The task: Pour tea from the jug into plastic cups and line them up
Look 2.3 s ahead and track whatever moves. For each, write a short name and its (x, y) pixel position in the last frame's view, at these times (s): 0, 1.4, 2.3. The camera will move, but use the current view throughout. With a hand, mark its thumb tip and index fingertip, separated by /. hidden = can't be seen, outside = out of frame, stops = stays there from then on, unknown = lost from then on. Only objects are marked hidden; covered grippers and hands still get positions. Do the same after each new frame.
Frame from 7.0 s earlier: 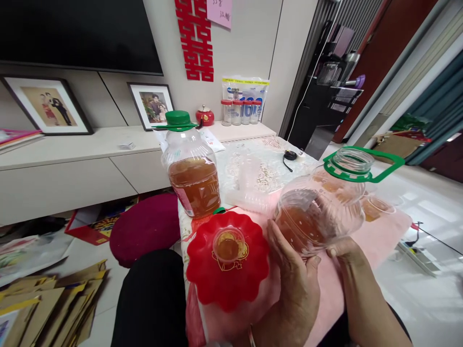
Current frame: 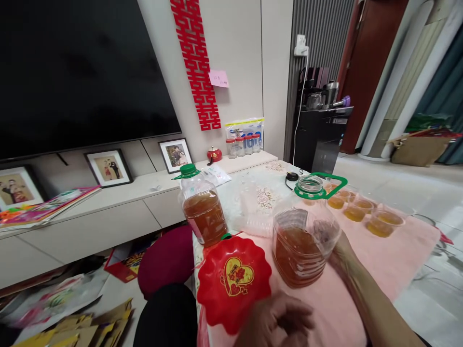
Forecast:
stack of clear cups in plastic sleeve: (255, 221) (255, 221) (237, 212)
left hand: (298, 321)/(299, 301) (250, 226)/(252, 229) (229, 216)/(232, 215)

